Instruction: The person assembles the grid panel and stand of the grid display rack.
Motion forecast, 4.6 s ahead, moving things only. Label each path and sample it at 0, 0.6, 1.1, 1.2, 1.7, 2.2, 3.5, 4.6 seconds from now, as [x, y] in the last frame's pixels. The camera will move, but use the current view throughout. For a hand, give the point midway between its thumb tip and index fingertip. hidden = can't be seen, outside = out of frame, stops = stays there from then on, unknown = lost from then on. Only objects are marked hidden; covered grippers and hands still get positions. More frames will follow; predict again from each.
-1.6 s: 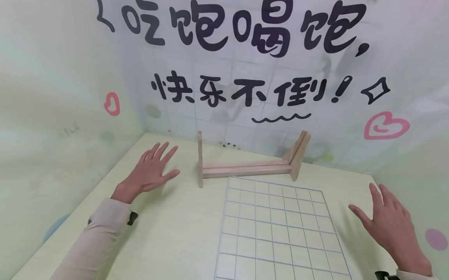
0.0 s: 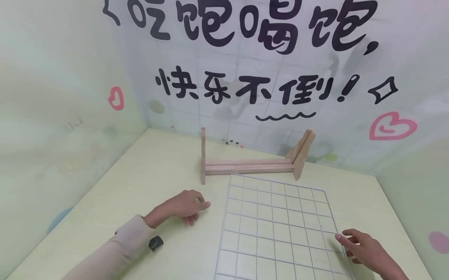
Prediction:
white wire grid panel: [281, 231] [281, 231] [281, 232] [281, 231] [283, 233] [287, 231] [283, 209] [281, 184]
left hand: [201, 205] [215, 212] [218, 213] [218, 214] [221, 222] [225, 224] [221, 186] [218, 166]
right hand: [331, 233] [331, 238] [331, 239] [331, 240] [337, 245] [345, 248] [339, 222] [337, 201]

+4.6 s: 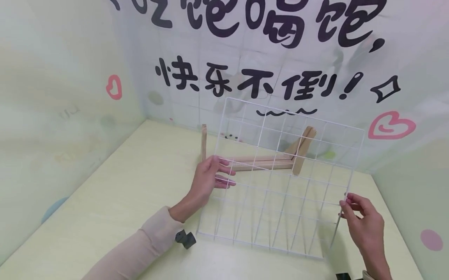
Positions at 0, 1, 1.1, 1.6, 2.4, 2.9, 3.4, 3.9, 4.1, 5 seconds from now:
white wire grid panel: [281, 180] [285, 159] [286, 159] [290, 156] [294, 157] [309, 155] [311, 155] [310, 155] stops
left hand: [218, 160] [224, 151] [225, 151] [226, 150] [228, 146] [190, 122] [191, 131] [204, 141] stops
right hand: [336, 198] [281, 170] [280, 170] [279, 164] [279, 162] [292, 159] [293, 159] [292, 159] stops

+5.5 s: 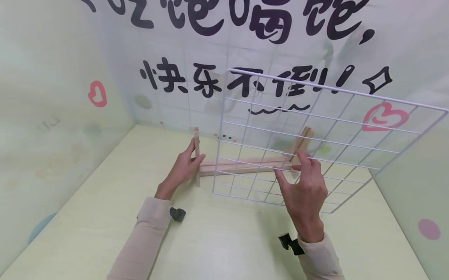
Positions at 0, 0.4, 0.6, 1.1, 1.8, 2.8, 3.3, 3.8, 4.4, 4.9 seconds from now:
white wire grid panel: [298, 153] [298, 154] [298, 154] [298, 153] [298, 153] [300, 149] [303, 144] [308, 127] [311, 111] [313, 100]
wooden rack stand: [246, 166] [246, 168] [250, 169] [252, 174] [255, 179] stops
left hand: [194, 145] [195, 145] [198, 146] [202, 147] [207, 150] stops
right hand: [280, 159] [279, 160] [280, 160] [280, 160] [280, 160] [281, 159] [286, 154] [290, 137] [293, 123] [296, 112]

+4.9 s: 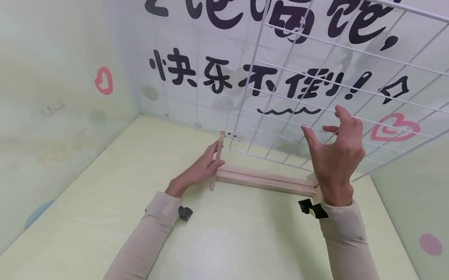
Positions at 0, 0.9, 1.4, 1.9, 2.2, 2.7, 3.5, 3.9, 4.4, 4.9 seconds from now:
white wire grid panel: [333, 105] [336, 86] [332, 80] [330, 77] [328, 77] [323, 77] [318, 80] [318, 80] [319, 80] [326, 76]
right hand: [314, 116] [320, 94] [314, 88] [313, 86] [312, 85] [308, 85] [301, 88] [301, 89] [302, 89] [309, 84]

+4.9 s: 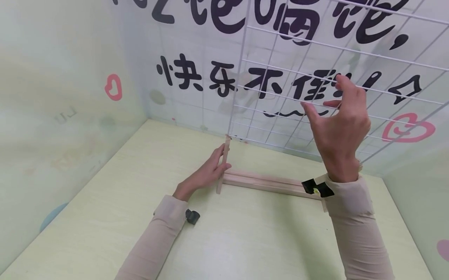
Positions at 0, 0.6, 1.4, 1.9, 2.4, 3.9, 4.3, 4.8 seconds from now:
white wire grid panel: [332, 78] [333, 78] [332, 80] [332, 79] [332, 81] [325, 94] stops
right hand: [315, 86] [314, 90] [311, 90] [310, 90] [310, 91] [303, 104] stops

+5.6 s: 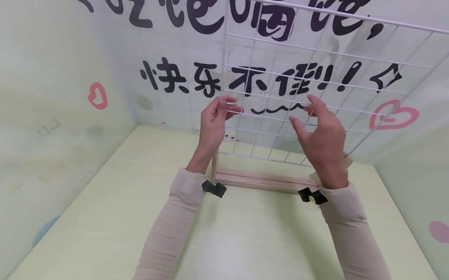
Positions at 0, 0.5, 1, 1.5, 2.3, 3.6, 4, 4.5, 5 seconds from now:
white wire grid panel: [307, 98] [304, 102] [304, 101] [304, 106] [301, 116] [295, 130] [294, 131] [292, 135] [291, 136]
left hand: [226, 100] [223, 102] [223, 103] [224, 105] [223, 113] [221, 123] [220, 126] [219, 129] [219, 132]
right hand: [292, 107] [365, 105] [356, 120] [353, 125] [347, 131] [339, 142] [339, 144] [337, 145] [336, 146]

